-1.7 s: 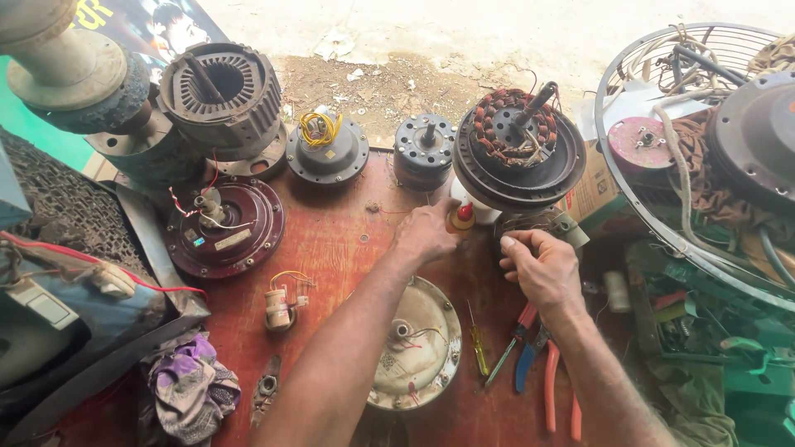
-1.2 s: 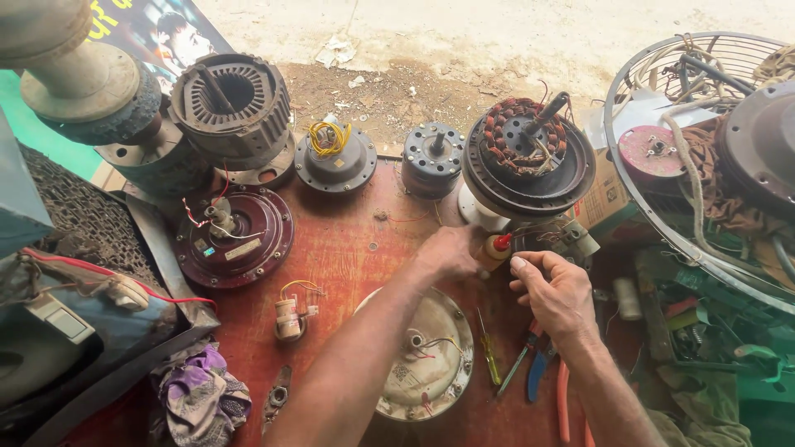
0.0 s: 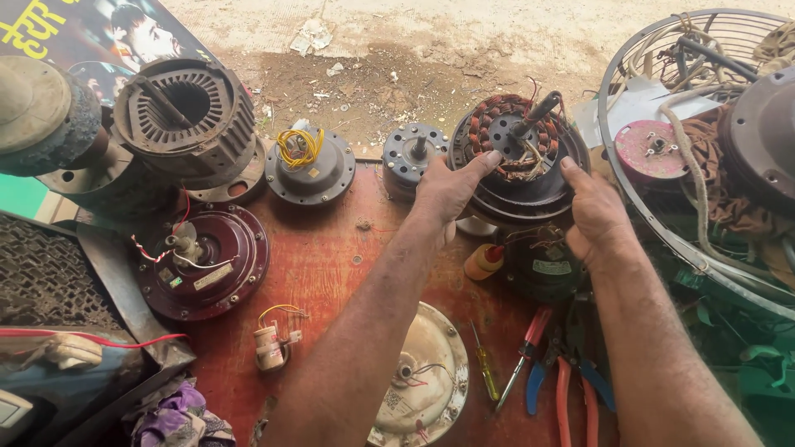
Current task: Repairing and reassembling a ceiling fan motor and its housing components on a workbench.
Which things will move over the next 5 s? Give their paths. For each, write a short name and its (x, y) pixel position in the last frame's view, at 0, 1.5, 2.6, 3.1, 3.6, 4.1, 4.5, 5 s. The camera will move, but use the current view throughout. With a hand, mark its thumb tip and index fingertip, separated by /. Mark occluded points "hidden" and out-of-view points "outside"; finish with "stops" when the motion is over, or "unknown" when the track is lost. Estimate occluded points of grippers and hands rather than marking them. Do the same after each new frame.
open black fan motor with copper windings: (518, 161) (409, 160) (509, 129) (534, 160) (536, 173) (534, 173) (532, 166) (544, 170)
white plastic spool: (476, 225) (476, 225) (663, 269) (646, 342) (595, 359) (590, 351) (609, 366) (661, 387)
left hand: (495, 156)/(473, 159) (336, 159)/(349, 138) (452, 93)/(447, 110) (504, 126)/(483, 145) (515, 145)/(481, 162) (508, 162)/(476, 180) (503, 164)/(488, 163) (530, 192)/(497, 212)
right hand: (569, 159)/(558, 159) (522, 185)/(539, 171) (732, 317)/(732, 307) (701, 393)/(705, 371) (669, 402)/(665, 375) (669, 388)/(664, 357) (697, 408)/(688, 375) outside/(756, 422)

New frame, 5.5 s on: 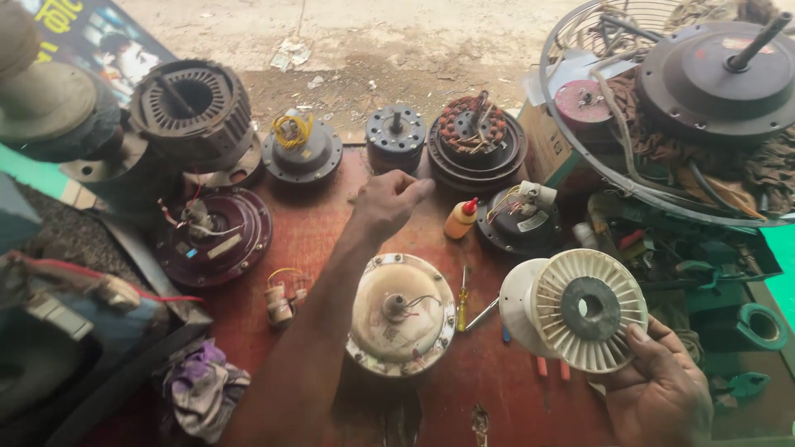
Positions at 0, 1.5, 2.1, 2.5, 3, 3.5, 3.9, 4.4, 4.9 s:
cream ceiling fan motor: (397, 315) (376, 297) (405, 304) (400, 312) (398, 321) (418, 340) (418, 340) (418, 340) (402, 298)
khaki cloth rag: hidden (692, 441) (692, 441) (692, 441) (692, 441) (692, 441) (657, 382) outside outside
left hand: (425, 186)/(414, 203) (388, 267)/(380, 259) (353, 258)/(341, 240) (336, 268)/(342, 247) (328, 273)/(320, 261) (406, 274)/(394, 245) (550, 323)/(559, 291) (493, 297)/(539, 313) (352, 290)/(338, 278)
right hand: (642, 337)/(636, 315) (436, 279)/(417, 280) (461, 274)/(453, 259) (461, 280)/(455, 260) (468, 281)/(456, 264) (555, 308)/(558, 282) (667, 361)/(669, 324) (523, 359)/(524, 308) (458, 334)/(448, 287)

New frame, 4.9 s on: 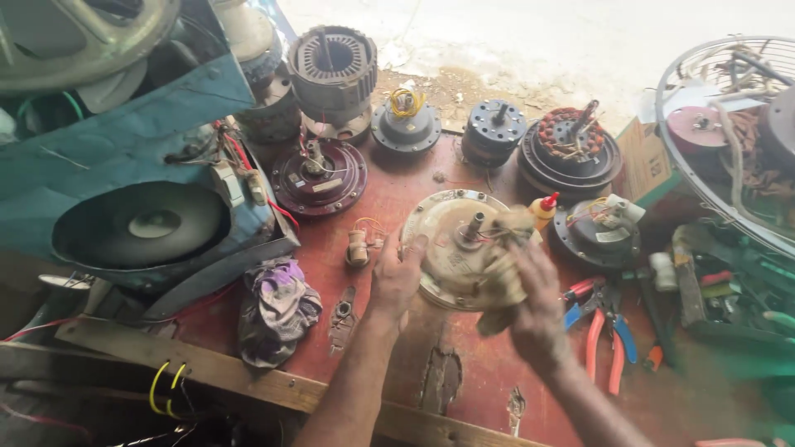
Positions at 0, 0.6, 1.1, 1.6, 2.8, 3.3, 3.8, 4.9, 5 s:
cream ceiling fan motor: (462, 248) (466, 263) (452, 248) (464, 239) (468, 258) (455, 248) (468, 245) (480, 246) (482, 240)
khaki cloth rag: (503, 267) (393, 223) (466, 234) (374, 206) (431, 218) (484, 221) (381, 191) (476, 202) (476, 197)
left hand: (417, 237)/(405, 228) (417, 239)/(423, 229) (384, 239)/(395, 223) (389, 245)/(402, 217) (404, 230)/(412, 219) (399, 230)/(401, 221) (367, 234)/(405, 207) (478, 277)/(435, 183) (483, 271)/(430, 180)
right hand: (506, 291)/(506, 247) (437, 243)/(413, 245) (488, 284)/(484, 259) (396, 251)/(385, 227) (433, 228)/(413, 231) (493, 266)/(492, 239) (395, 237)/(394, 230) (431, 197)/(416, 179) (429, 197)/(415, 183)

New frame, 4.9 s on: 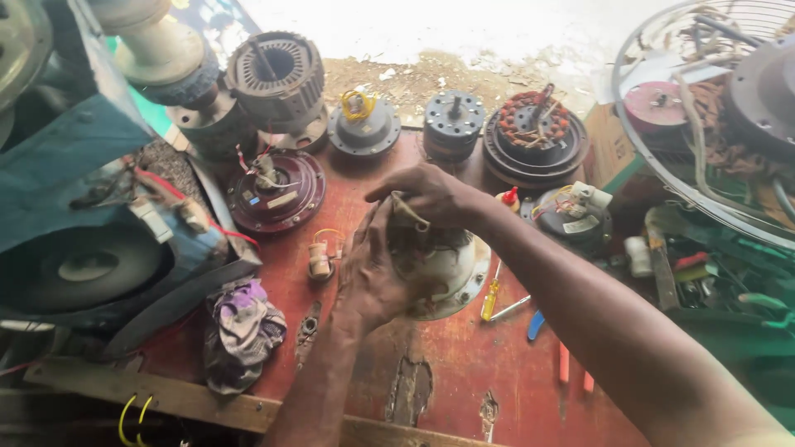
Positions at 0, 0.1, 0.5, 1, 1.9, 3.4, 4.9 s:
cream ceiling fan motor: (435, 261) (436, 255) (429, 242) (421, 242) (431, 249) hidden hidden
khaki cloth rag: (410, 223) (411, 218) (518, 291) (682, 349) stops
left hand: (444, 289)/(389, 194) (447, 283)/(383, 192) (444, 268)/(411, 204) (423, 224)/(432, 202) (420, 248)/(397, 224) outside outside
right hand: (392, 207)/(376, 189) (388, 207)/(376, 193) (535, 293)/(512, 268) (566, 323)/(569, 301) (476, 271)/(486, 253) outside outside

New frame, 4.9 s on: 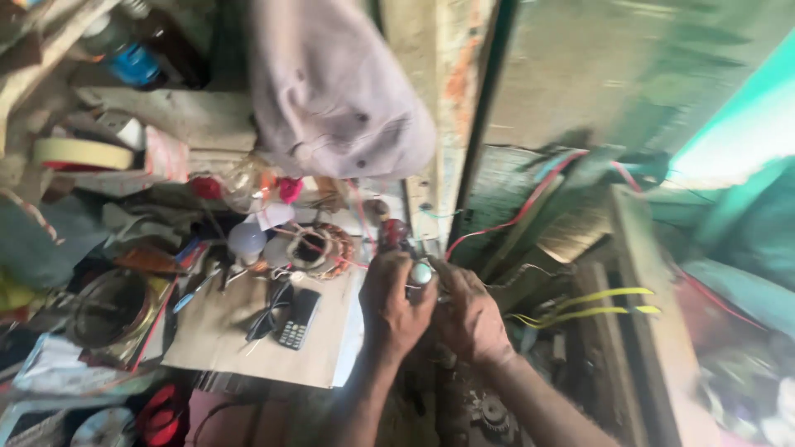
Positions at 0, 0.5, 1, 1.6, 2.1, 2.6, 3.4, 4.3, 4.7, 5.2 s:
large blue and red screwdriver: (421, 276) outside outside hidden hidden hidden hidden hidden hidden hidden
left hand: (431, 278)/(410, 261) outside outside outside outside outside outside outside outside outside
right hand: (441, 302)/(435, 259) (750, 384)/outside outside unknown

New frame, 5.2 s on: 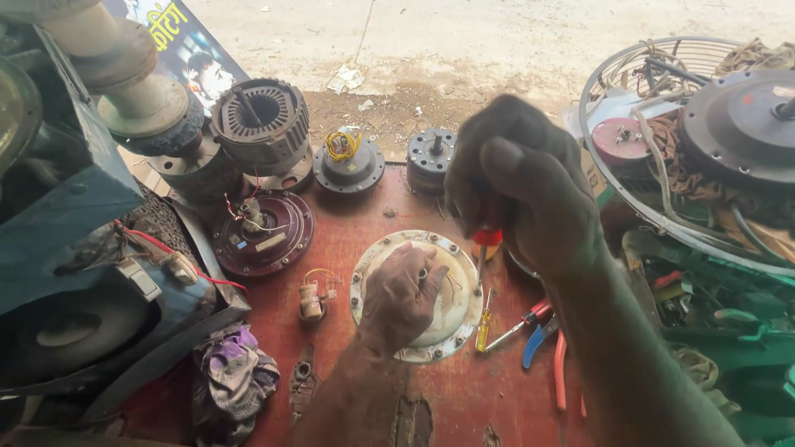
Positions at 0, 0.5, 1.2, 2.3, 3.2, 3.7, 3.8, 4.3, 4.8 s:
cream ceiling fan motor: (416, 296) (416, 304) (412, 296) (416, 310) (405, 308) stops
large blue and red screwdriver: (489, 231) (532, 215) (521, 200) (503, 197) (525, 174) (513, 175) stops
left hand: (443, 269)/(429, 270) (438, 271)/(426, 274) (432, 262)/(421, 259) (453, 273)/(418, 244) (421, 269)/(415, 263) stops
right hand: (508, 148)/(479, 172) (567, 98)/(542, 117) (512, 130)/(531, 83) (492, 205)/(544, 115) (518, 177)/(618, 78) (506, 177)/(580, 94) (505, 178)/(584, 94) (504, 164)/(590, 91) (494, 166)/(587, 94)

